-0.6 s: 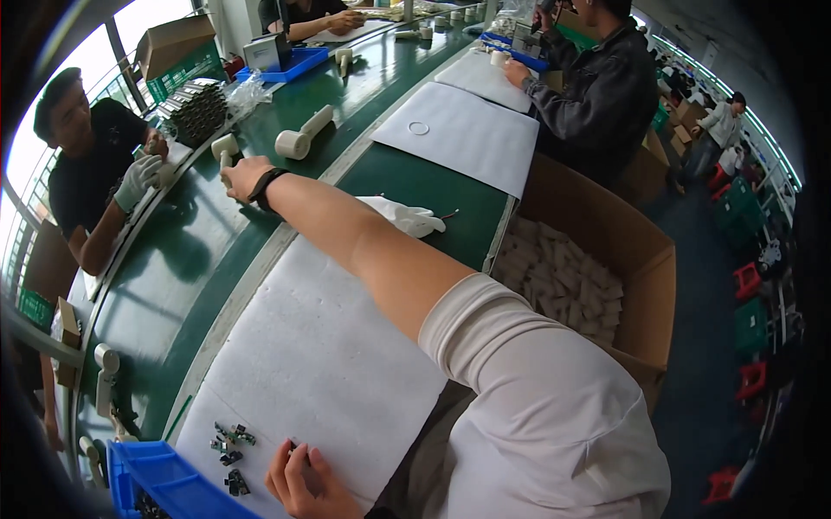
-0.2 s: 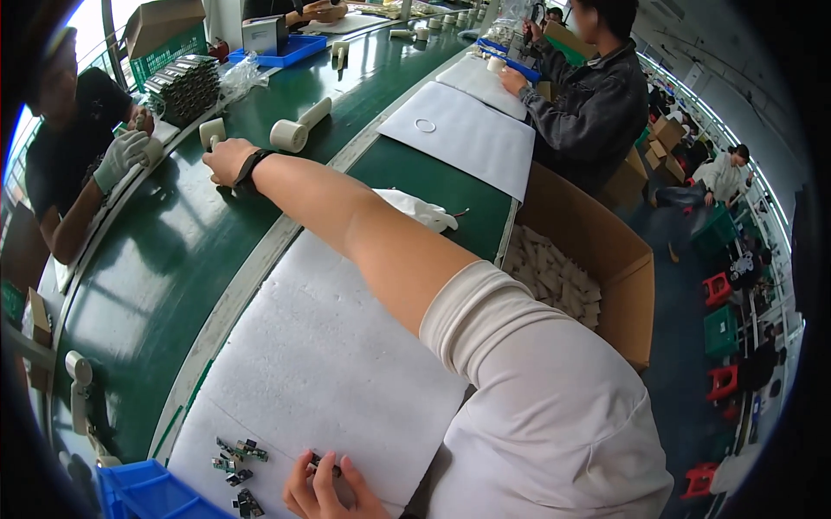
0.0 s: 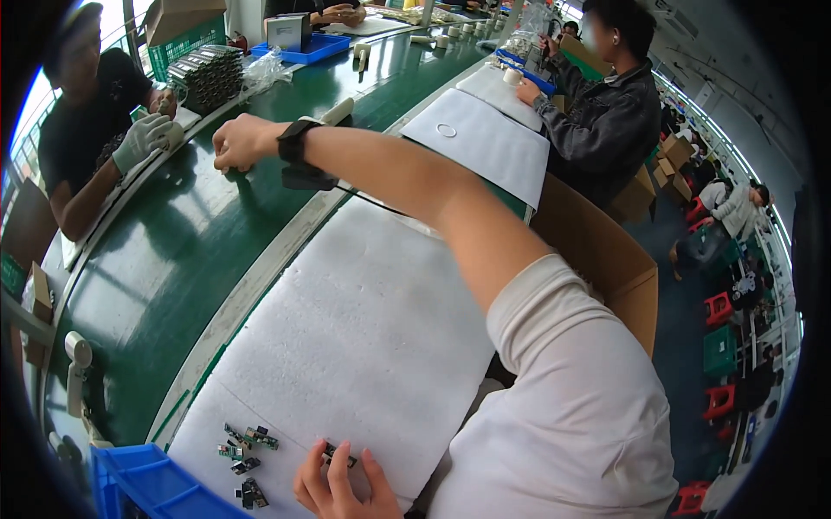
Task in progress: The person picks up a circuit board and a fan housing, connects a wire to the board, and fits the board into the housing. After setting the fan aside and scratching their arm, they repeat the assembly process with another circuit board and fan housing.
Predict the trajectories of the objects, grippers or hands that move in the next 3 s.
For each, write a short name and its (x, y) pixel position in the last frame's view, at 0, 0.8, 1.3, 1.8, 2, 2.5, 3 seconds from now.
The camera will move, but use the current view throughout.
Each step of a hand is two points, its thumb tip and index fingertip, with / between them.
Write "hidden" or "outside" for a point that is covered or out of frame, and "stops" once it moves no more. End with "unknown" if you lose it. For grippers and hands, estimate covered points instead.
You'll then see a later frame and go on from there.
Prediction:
cream handheld fan housing: (231, 158) (383, 342) (374, 350) (400, 380) (397, 386) (393, 389) (396, 402)
small green circuit board: (339, 455) (367, 467) hidden hidden hidden (407, 448) (387, 455)
left hand: (359, 456)/(344, 448) (359, 463)/(350, 456) (416, 453)/(409, 445) (439, 448)/(433, 440) (444, 449)/(438, 441) (412, 449)/(400, 438) (397, 448)/(380, 434)
right hand: (217, 170)/(224, 161) (447, 402)/(428, 392) (405, 371)/(365, 381) (430, 407)/(398, 425) (426, 417)/(397, 423) (406, 430)/(397, 418) (401, 438)/(387, 425)

